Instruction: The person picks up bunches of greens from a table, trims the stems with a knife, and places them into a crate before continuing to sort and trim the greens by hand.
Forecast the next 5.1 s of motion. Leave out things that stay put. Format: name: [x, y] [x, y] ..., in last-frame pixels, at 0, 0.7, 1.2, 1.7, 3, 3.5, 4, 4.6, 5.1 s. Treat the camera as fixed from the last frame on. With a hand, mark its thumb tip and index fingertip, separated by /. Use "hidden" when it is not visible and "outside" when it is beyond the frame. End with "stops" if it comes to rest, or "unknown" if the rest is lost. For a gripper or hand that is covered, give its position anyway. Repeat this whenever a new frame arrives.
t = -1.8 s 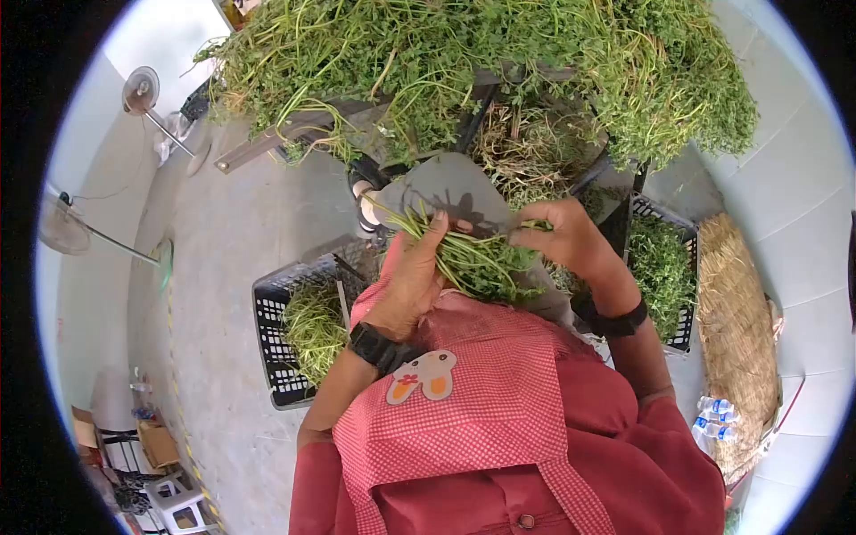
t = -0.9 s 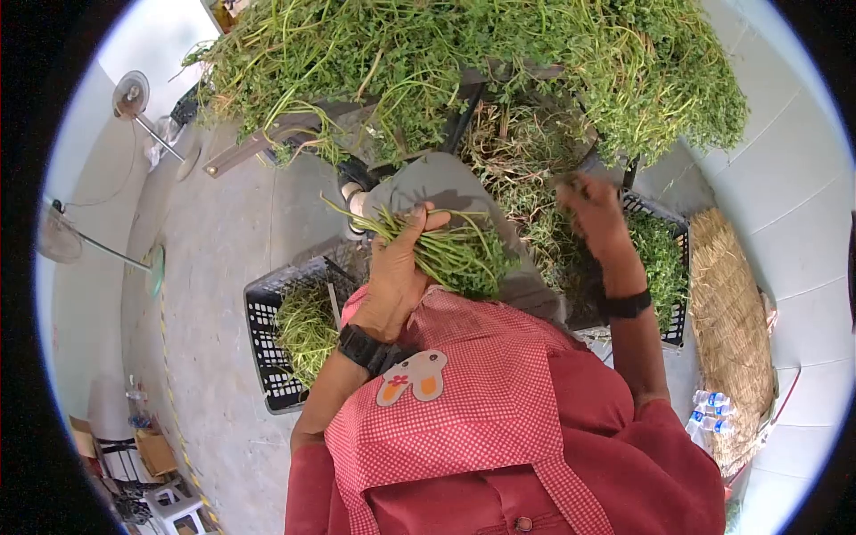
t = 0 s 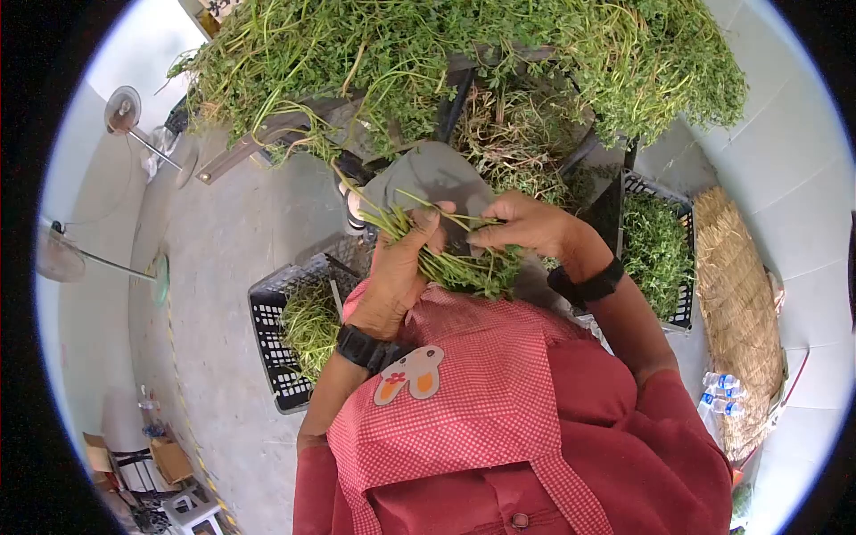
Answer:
bunch of leafy green stems: [452, 262] [450, 257] [455, 254] [445, 242] [429, 254] [436, 263] [420, 246] [439, 244] [446, 246]
left hand: [434, 212]/[444, 208] [426, 207]/[433, 210] [425, 204]/[436, 206] [406, 196]/[420, 197] [390, 211]/[401, 203] [427, 242]/[434, 205] [393, 205]/[419, 193] [414, 210]/[431, 199] [431, 232]/[440, 200]
right hand: [472, 242]/[479, 252] [501, 238]/[507, 230] [519, 198]/[516, 217] [650, 185]/[660, 173] [462, 174]/[462, 173] [417, 182]/[420, 176] [433, 270]/[424, 224] [457, 254]/[447, 218] [442, 190]/[445, 185]

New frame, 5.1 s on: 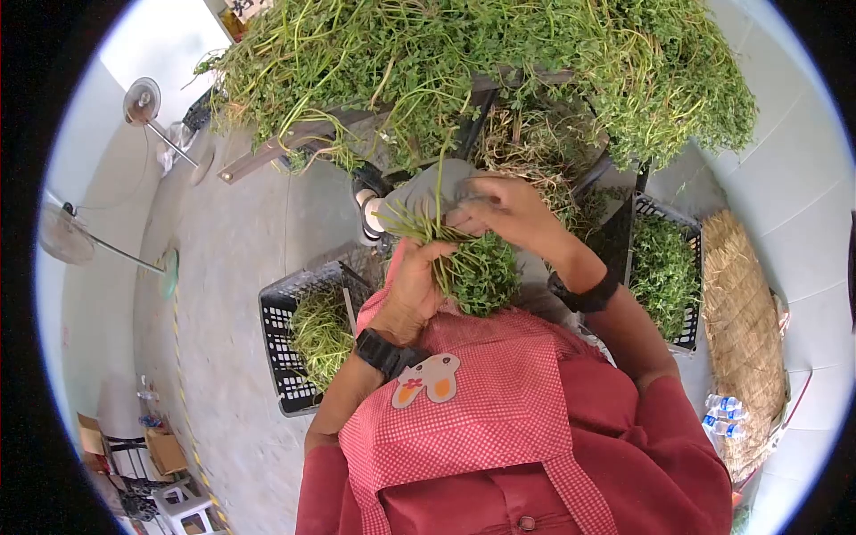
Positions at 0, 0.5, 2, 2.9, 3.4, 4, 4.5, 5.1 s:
left hand: [452, 246]/[461, 216] [447, 230]/[464, 229] [430, 219]/[453, 220] [432, 221]/[442, 250] [424, 222]/[451, 221] [442, 223]/[448, 242] [448, 223]/[452, 247] [437, 236]/[443, 222]
right hand: [465, 206]/[466, 201] [505, 163]/[502, 157] [497, 216]/[486, 212] [531, 197]/[542, 195] [512, 226]/[498, 218] [483, 250]/[492, 239] [485, 229]/[500, 224] [539, 157]/[528, 153]

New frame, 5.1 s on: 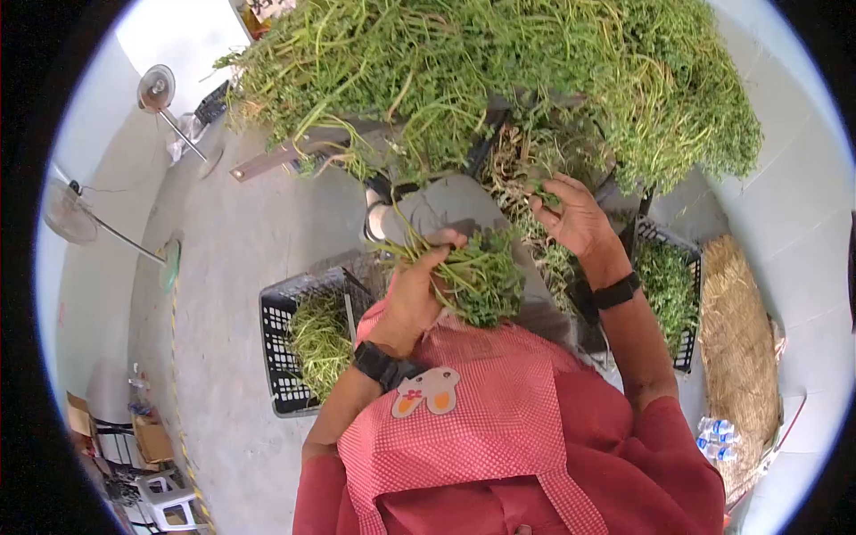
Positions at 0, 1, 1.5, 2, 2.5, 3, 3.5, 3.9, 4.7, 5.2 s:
left hand: [445, 251]/[452, 237] [460, 255]/[461, 242] [460, 248]/[461, 240] [451, 253]/[458, 236] [459, 259]/[465, 227] [461, 247]/[469, 242] [443, 238]/[453, 230] [446, 241]/[456, 232] [430, 229]/[461, 233] [437, 231]/[454, 227]
right hand: [549, 179]/[538, 174] [501, 239]/[493, 242] [503, 232]/[508, 241] [675, 258]/[693, 252] [510, 249]/[510, 233] [495, 255]/[497, 249] [571, 178]/[565, 175] [521, 237]/[514, 224] [498, 249]/[502, 240] [537, 218]/[533, 213]

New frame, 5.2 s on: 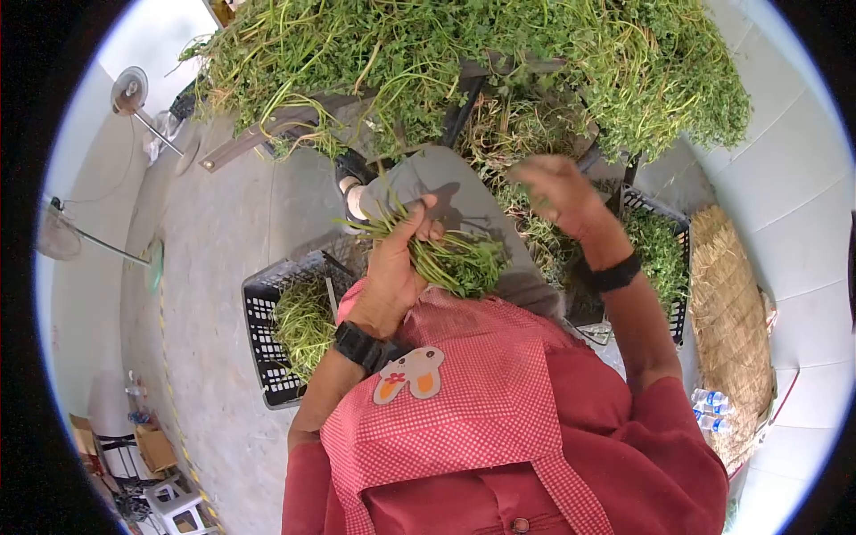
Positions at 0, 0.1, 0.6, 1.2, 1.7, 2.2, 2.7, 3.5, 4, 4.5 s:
left hand: [410, 205]/[428, 199] [420, 207]/[435, 198] [407, 206]/[425, 213] [389, 206]/[413, 209] [397, 201]/[418, 215] [379, 201]/[396, 219] [378, 202]/[400, 215] [402, 202]/[428, 213] [405, 199]/[419, 224] [396, 199]/[409, 228]
right hand: [517, 186]/[513, 181] [487, 202]/[483, 209] [481, 204]/[486, 196] [483, 207]/[484, 205] [473, 235]/[476, 229] [621, 179]/[630, 173] [459, 265]/[451, 238] [485, 232]/[484, 221] [482, 235]/[487, 229] [482, 249]/[492, 242]

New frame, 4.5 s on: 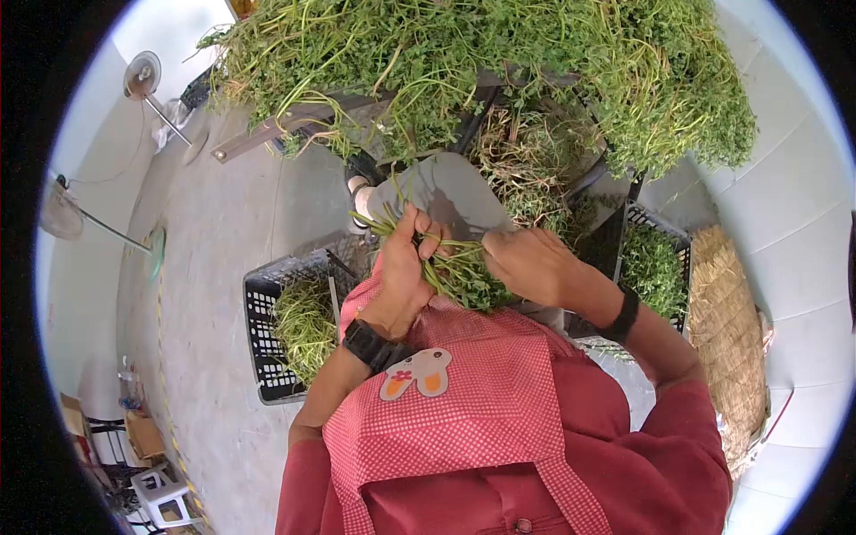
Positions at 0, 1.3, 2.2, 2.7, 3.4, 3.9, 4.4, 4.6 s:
bunch of leafy green stems: [455, 267] [449, 270] [437, 250] [434, 244] [439, 264] [441, 248] stops
left hand: [409, 202]/[420, 231] [393, 198]/[406, 231] [391, 206]/[416, 212] [397, 207]/[422, 211] [390, 207]/[407, 233] [401, 209]/[427, 221] [390, 207]/[413, 218] [397, 206]/[423, 215]
right hand: [490, 256]/[500, 249] [473, 263]/[474, 237] [486, 271]/[481, 259] [455, 273]/[451, 252] [478, 318]/[490, 314] [478, 260]/[481, 245] [512, 238]/[513, 233] [475, 260]/[480, 245]

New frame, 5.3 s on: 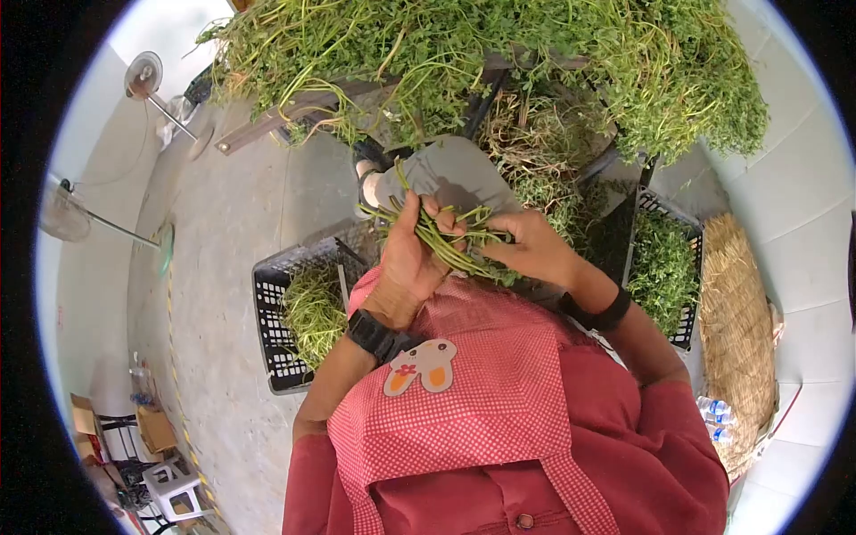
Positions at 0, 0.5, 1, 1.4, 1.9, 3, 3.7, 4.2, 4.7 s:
left hand: [409, 191]/[432, 209] [411, 189]/[435, 212] [427, 190]/[437, 223] [401, 197]/[410, 225] [406, 193]/[414, 219] [405, 193]/[410, 220] [403, 192]/[415, 219] [395, 197]/[409, 217] [392, 198]/[408, 220]
right hand: [481, 249]/[482, 237] [492, 250]/[501, 246] [506, 235]/[517, 235] [581, 187]/[577, 190] [498, 223]/[491, 208] [554, 193]/[543, 190] [479, 253]/[480, 239] [491, 266]/[492, 247] [479, 275]/[479, 262]

